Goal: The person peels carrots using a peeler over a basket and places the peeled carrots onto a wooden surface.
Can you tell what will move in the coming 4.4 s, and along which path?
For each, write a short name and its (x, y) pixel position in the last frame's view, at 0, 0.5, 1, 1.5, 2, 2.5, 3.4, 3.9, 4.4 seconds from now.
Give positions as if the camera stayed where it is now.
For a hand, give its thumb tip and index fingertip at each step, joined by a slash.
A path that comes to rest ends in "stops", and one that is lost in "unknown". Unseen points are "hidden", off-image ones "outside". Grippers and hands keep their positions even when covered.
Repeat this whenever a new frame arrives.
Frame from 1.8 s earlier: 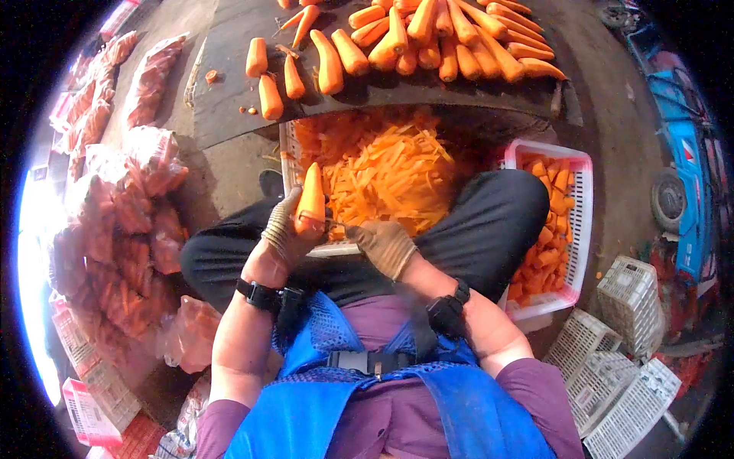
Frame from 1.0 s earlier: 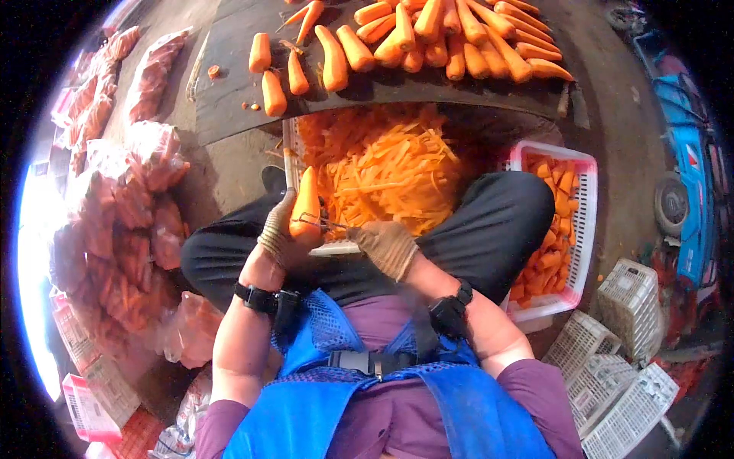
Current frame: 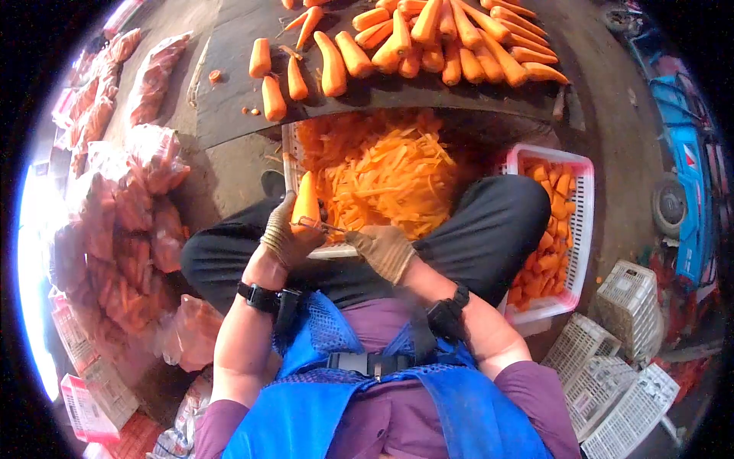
tapered orange carrot: (306, 204) (300, 235) (309, 226) (308, 222) (298, 239) (314, 217) (310, 211) (309, 260) (307, 229)
metal vegetable peeler: (328, 228) (318, 251) (331, 232) (325, 237) (329, 222) (332, 229) (331, 229) (335, 214) (334, 221)
left hand: (293, 187)/(317, 196) (287, 213)/(313, 223) (298, 206)/(320, 214) (301, 201)/(321, 210) (284, 211)/(310, 226) (303, 196)/(326, 207) (300, 193)/(322, 202) (296, 240)/(319, 247) (291, 208)/(317, 218)
right hand: (348, 236)/(363, 247) (340, 255)/(347, 255) (344, 239)/(362, 245) (341, 240)/(356, 247) (346, 232)/(361, 237) (347, 235)/(357, 240) (346, 237)/(362, 245) (349, 221)/(363, 235) (354, 229)/(370, 241)

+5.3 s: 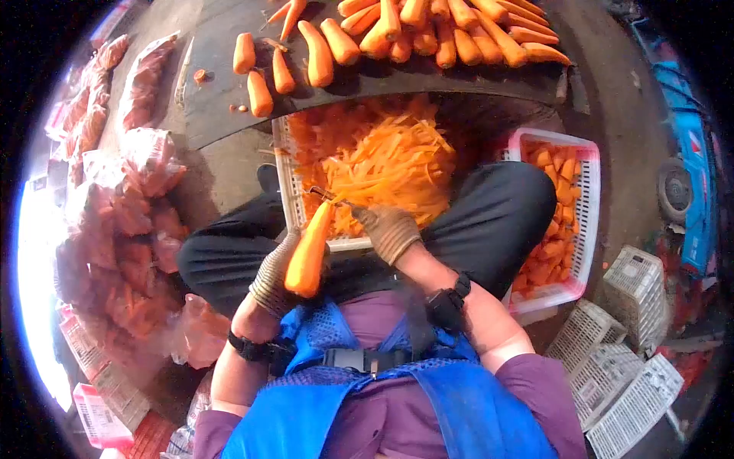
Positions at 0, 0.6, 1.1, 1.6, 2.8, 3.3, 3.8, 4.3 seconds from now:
tapered orange carrot: (309, 251) (315, 238) (307, 260) (252, 98) (293, 59) stops
long blunt-tipped orange carrot: hidden outside outside outside outside (155, 152) (286, 243) (311, 206)
metal vegetable peeler: (338, 202) (352, 191) (353, 190) (345, 191) (345, 194) (340, 198) (357, 197) (347, 217)
left hand: (293, 225)/(320, 235) (303, 220)/(324, 232) (298, 262)/(309, 257) (254, 95)/(255, 113) outside (155, 185)/(165, 167) (263, 225)/(301, 228) (294, 188)/(327, 197)
right hand: (353, 210)/(371, 222) (365, 205)/(379, 217) (370, 206)/(380, 216) (359, 203)/(362, 210) (356, 195)/(359, 214) (350, 205)/(347, 209) (376, 224)/(372, 211) (365, 234)/(381, 248)

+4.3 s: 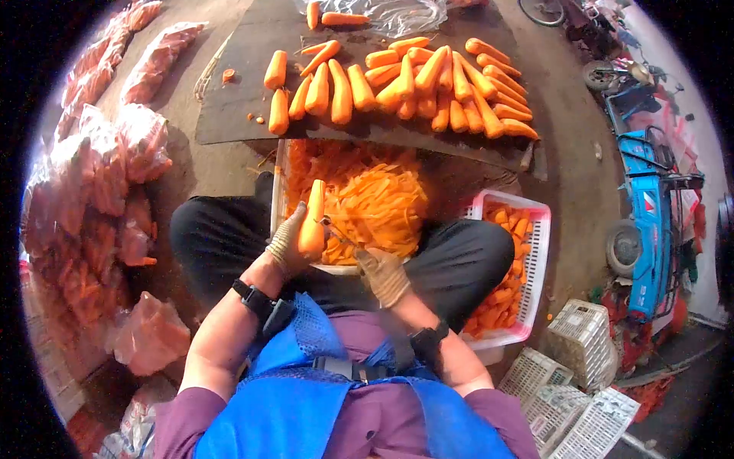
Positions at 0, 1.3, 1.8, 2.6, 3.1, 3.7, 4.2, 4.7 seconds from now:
long blunt-tipped orange carrot: (312, 221) (306, 239) (321, 218) (310, 227) (320, 235) (312, 234) (324, 229) (300, 247)
metal vegetable peeler: (343, 236) (337, 233) (338, 243) (333, 241) (337, 252) (343, 234) (333, 249) (339, 225)
left hand: (303, 201)/(326, 217) (301, 219)/(316, 232) (317, 204)/(332, 215) (309, 210)/(323, 217) (317, 217)/(329, 231) (308, 211)/(323, 228) (322, 212)/(331, 226) (295, 224)/(314, 236)
right hand: (359, 252)/(365, 270) (352, 243)/(359, 258) (354, 252)/(358, 264) (350, 253)/(358, 261) (349, 252)/(357, 263) (360, 246)/(367, 262) (352, 254)/(361, 265) (355, 241)/(363, 255)

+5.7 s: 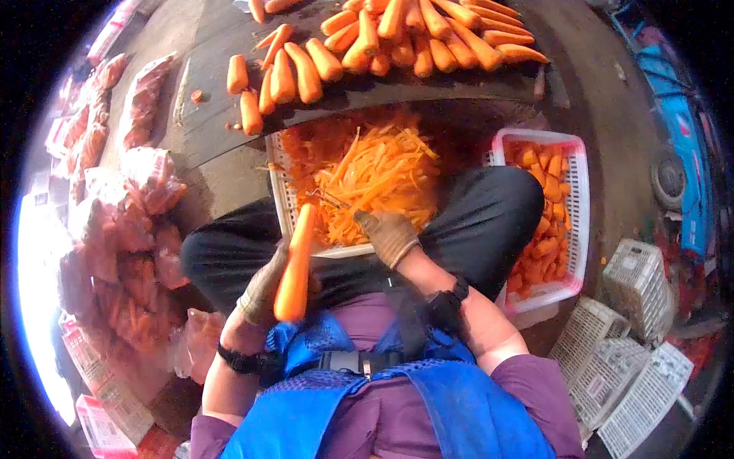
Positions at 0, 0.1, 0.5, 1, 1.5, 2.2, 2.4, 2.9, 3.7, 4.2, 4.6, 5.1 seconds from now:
long blunt-tipped orange carrot: (296, 265) (294, 249) (306, 207) (303, 275) (302, 217) (302, 275) (293, 252) (309, 203) (290, 240) (307, 203) (310, 271) (297, 218)
metal vegetable peeler: (339, 204) (335, 208) (327, 229) (345, 209) (329, 224) (345, 207) (335, 206) (332, 223) (335, 206) (330, 227) (349, 205) (330, 218)
left hand: (286, 246)/(309, 262) (281, 229)/(307, 241) (295, 193)/(314, 201) (292, 250)/(317, 268) (291, 198)/(312, 207) (288, 246)/(316, 266) (280, 228)/(307, 240) (297, 187)/(317, 195) (277, 216)/(304, 227) (295, 185)/(316, 193) (301, 241)/(323, 259) (286, 195)/(308, 203)
right hand: (357, 214)/(371, 228) (351, 219)/(370, 233) (344, 238)/(358, 246) (354, 214)/(370, 226) (349, 231)/(366, 242) (358, 213)/(373, 230) (354, 216)/(370, 231) (349, 234)/(367, 246) (354, 221)/(371, 237) (345, 235)/(364, 248) (358, 212)/(371, 227) (350, 230)/(367, 246)

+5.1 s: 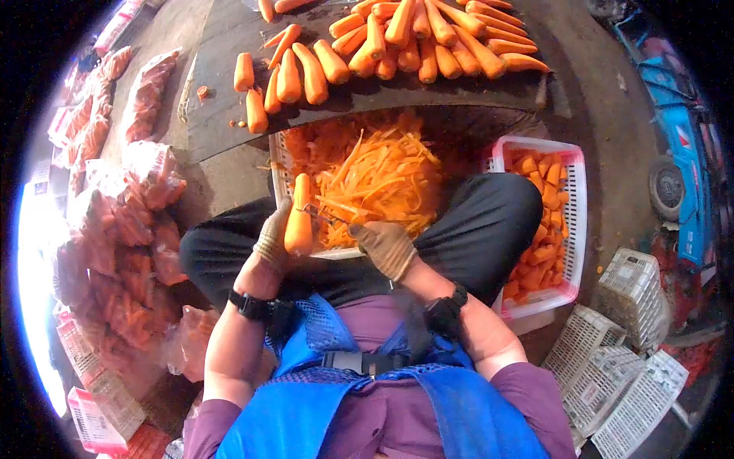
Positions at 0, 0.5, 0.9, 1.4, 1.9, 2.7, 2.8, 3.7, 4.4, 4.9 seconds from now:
long blunt-tipped orange carrot: (299, 217) (313, 217) (301, 269) (306, 205) (310, 273) (317, 203) (321, 216) (305, 235) (297, 229) (311, 214)
metal vegetable peeler: (331, 218) (336, 224) (340, 202) (329, 226) (345, 202) (339, 219) (343, 215) (335, 218) (338, 207) (335, 224)
left hand: (289, 193)/(310, 202) (304, 195)/(325, 208) (289, 243)/(316, 261) (296, 186)/(315, 195) (301, 242)/(324, 261) (309, 187)/(328, 196) (315, 194)/(333, 209) (295, 212)/(320, 222) (287, 203)/(311, 209) (300, 191)/(324, 197)
right hand: (351, 230)/(367, 247) (348, 232)/(363, 243) (356, 214)/(371, 232) (346, 234)/(361, 247) (362, 216)/(376, 227) (353, 229)/(369, 244) (356, 225)/(370, 239) (351, 228)/(365, 240) (357, 221)/(373, 237) (348, 234)/(369, 244)

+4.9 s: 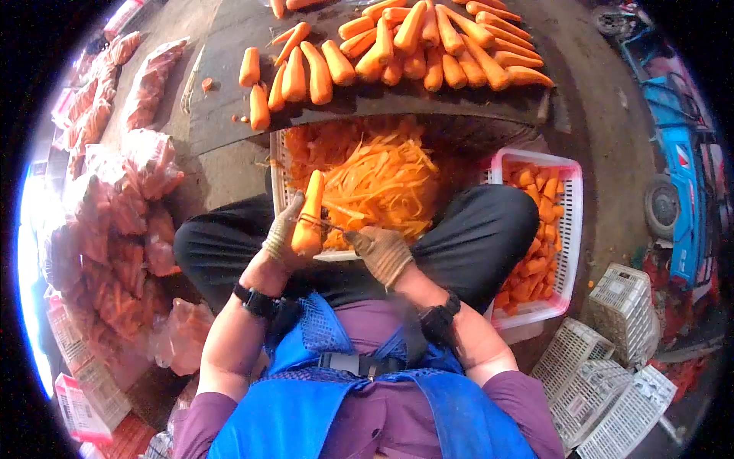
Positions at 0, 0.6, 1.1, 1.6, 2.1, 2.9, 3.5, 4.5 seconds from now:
long blunt-tipped orange carrot: (309, 215) (292, 211) (266, 207) (261, 218) (268, 216) (284, 204) (265, 215) (219, 170)
metal vegetable peeler: (333, 226) (325, 223) (335, 208) (343, 210) (342, 206) (342, 201) (346, 198) (347, 204)
left hand: (299, 191)/(323, 199) (287, 192)/(306, 195) (252, 195)/(276, 200) (248, 222)/(263, 205) (257, 218)/(262, 203) (287, 210)/(277, 191) (259, 223)/(256, 198) (210, 150)/(227, 149)
right hand: (345, 237)/(365, 248) (345, 234)/(362, 248) (351, 222)/(366, 237) (363, 217)/(375, 232) (357, 222)/(367, 234) (359, 218)/(371, 231) (362, 220)/(372, 236) (364, 225)/(371, 242)

